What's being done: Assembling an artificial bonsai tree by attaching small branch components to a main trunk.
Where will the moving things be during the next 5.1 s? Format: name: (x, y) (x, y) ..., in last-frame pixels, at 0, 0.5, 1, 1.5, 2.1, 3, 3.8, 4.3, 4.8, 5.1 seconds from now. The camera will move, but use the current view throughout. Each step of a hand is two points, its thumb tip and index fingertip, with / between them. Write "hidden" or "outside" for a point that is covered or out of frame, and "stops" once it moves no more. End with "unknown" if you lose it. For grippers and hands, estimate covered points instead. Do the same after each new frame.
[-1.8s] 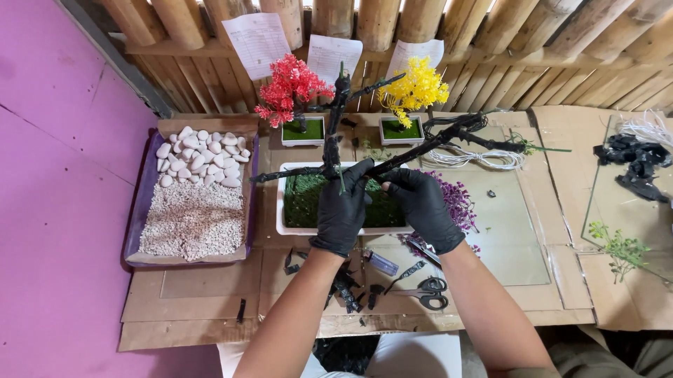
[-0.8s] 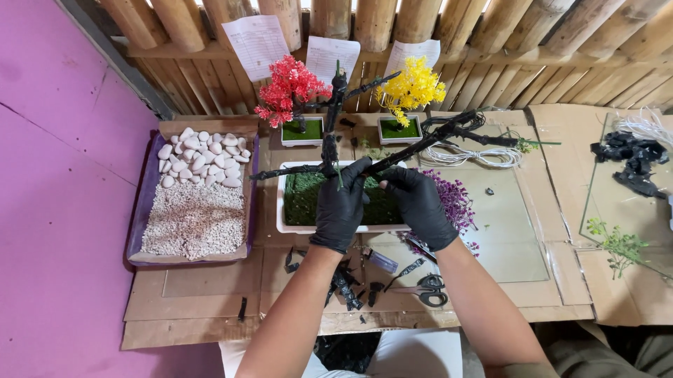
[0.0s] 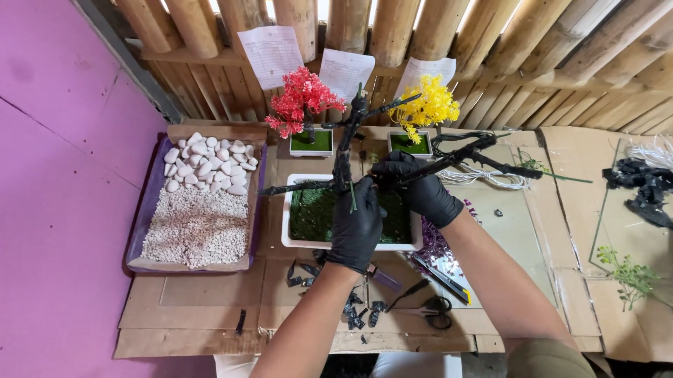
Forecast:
left hand: (376, 188)/(374, 174) (379, 202)/(379, 182) (374, 186)/(377, 183) (373, 186)/(379, 181) (369, 192)/(376, 184) (371, 205)/(373, 193) (352, 163)/(358, 167) (371, 168)/(374, 165) (374, 179)/(380, 174) (375, 178)/(379, 172)
right hand: (381, 177)/(376, 164) (371, 182)/(371, 171) (400, 167)/(395, 158) (375, 195)/(379, 177) (388, 199)/(408, 199) (380, 200)/(378, 184) (382, 197)/(379, 181) (382, 191)/(377, 180) (384, 289)/(386, 265) (390, 282)/(382, 272)

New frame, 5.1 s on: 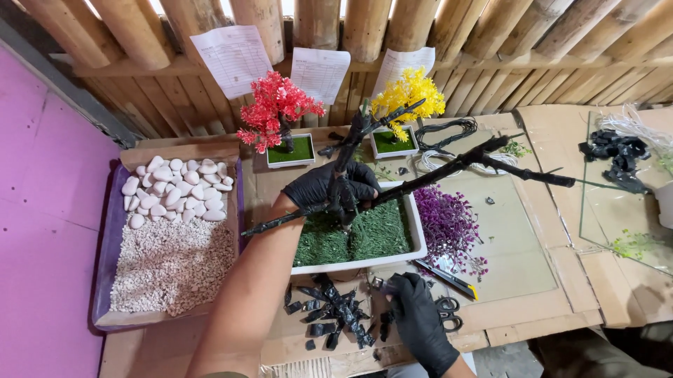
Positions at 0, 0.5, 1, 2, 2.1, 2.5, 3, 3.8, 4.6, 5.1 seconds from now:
purple lighter: (385, 288) (394, 258) (391, 234) (389, 218) (385, 220) (388, 218) (382, 220) (404, 211) (398, 212) (409, 203)
left hand: (372, 193)/(376, 186) (372, 196)/(376, 190) (373, 194)/(376, 184) (369, 195)/(376, 185) (367, 196)/(375, 186) (365, 198)/(375, 186) (360, 201)/(375, 186) (355, 203)/(375, 186) (341, 207)/(365, 177) (354, 196)/(371, 183)
right hand: (396, 296)/(387, 287) (392, 264)/(386, 277) (378, 231)/(390, 246) (376, 224)/(386, 226) (370, 225)/(382, 225) (376, 225)/(386, 226) (369, 223)/(378, 223) (374, 207)/(402, 200) (366, 209)/(397, 192) (399, 220)/(408, 203)

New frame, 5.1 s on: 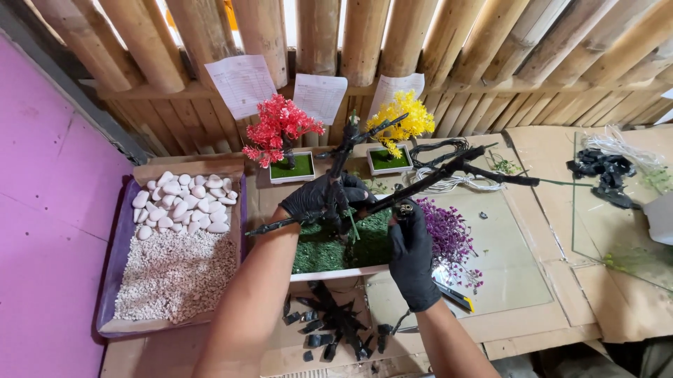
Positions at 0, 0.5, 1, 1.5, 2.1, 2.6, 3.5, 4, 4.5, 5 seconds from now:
purple lighter: (405, 212) (401, 212) (400, 221) (385, 225) (392, 235) (419, 235) (415, 236) (402, 243) (392, 238) (401, 239)
long black forked branch: (434, 177) (423, 174) (422, 176) (422, 176) (423, 185) stops
left hand: (352, 205)/(368, 194) (360, 210)/(376, 197) (358, 215)/(369, 189) (315, 218)/(316, 212) (326, 232)/(327, 219) stops
right hand: (395, 227)/(403, 210) (391, 224)/(396, 206) (388, 231)/(394, 207) (375, 245)/(375, 218) (382, 247)/(385, 212) (403, 245)/(417, 208) (399, 245)/(410, 209) (391, 256)/(396, 218) (382, 249)/(387, 214) (389, 249)/(396, 213)

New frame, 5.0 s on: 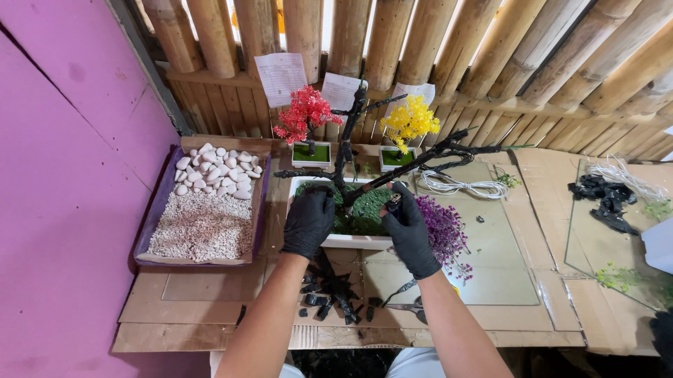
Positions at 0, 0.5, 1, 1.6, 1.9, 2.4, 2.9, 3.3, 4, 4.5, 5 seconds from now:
purple lighter: (392, 205) (385, 201) (384, 199) (386, 201) (419, 188) (420, 184) (429, 211) (377, 276) (367, 260) (379, 267) (379, 267)
right hand: (381, 213)/(390, 183) (376, 214)/(382, 190) (375, 210)/(380, 185) (377, 211)/(383, 185) (403, 190)/(427, 161) (406, 189)/(423, 158) (411, 212)/(428, 186) (374, 285)/(373, 274) (365, 269)/(373, 260) (337, 307)/(345, 287) (351, 286)/(352, 283)

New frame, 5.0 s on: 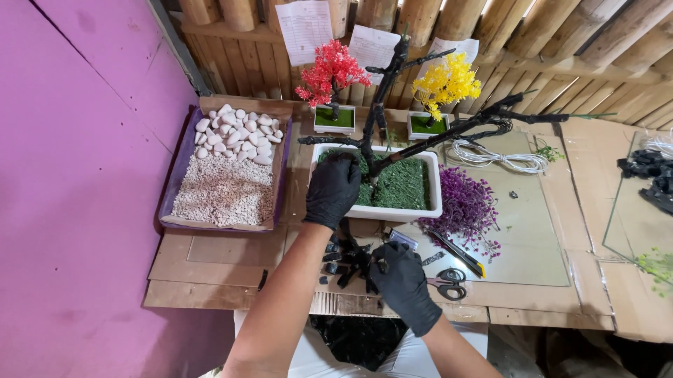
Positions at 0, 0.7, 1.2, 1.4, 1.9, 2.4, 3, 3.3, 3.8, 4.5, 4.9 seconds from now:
black plastic strip: (373, 269) (399, 232) (411, 231) (411, 232) (412, 242) (408, 265) (420, 280) (439, 291) (427, 296) (422, 291) (404, 289)
left hand: (355, 164)/(356, 166) (385, 214)/(401, 208) (378, 236)/(382, 232) (369, 231)/(376, 229) (396, 231)/(403, 231) (405, 242)/(408, 240) (406, 264)/(407, 258) (404, 263)/(410, 257) (398, 252)/(404, 256) (384, 245)/(376, 222) (363, 244)/(361, 223)
right hand: (374, 261)/(375, 258) (413, 222)/(405, 219) (449, 219)/(444, 209) (455, 222)/(451, 212) (453, 201)/(431, 175) (384, 259)/(385, 245) (398, 269)/(403, 268) (405, 270)/(407, 279) (457, 277)/(453, 289) (399, 260)/(400, 261) (385, 261)/(386, 261)

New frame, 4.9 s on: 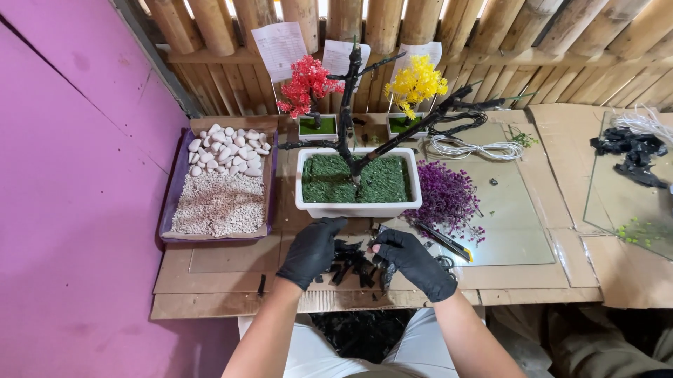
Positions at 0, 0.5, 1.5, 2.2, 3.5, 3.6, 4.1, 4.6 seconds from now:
black plastic strip: (388, 272) (391, 271) (391, 264) (376, 192) (375, 148) (375, 148) (377, 154) (379, 158)
long black forked branch: (420, 126) (420, 126) (420, 126) (420, 126) (431, 116) stops
left hand: (347, 235)/(345, 217) (344, 221)/(352, 205) (375, 235)/(375, 229) (370, 177)/(372, 179) (363, 144)/(375, 138) (364, 143)/(375, 135) (361, 153)/(377, 141) (353, 161)/(374, 146)
right hand: (368, 248)/(369, 248) (376, 243)/(379, 242) (375, 242)/(377, 240) (376, 195)/(379, 194) (375, 150)/(376, 154) (374, 149)/(375, 154) (372, 153)/(375, 156) (377, 161)/(380, 164)

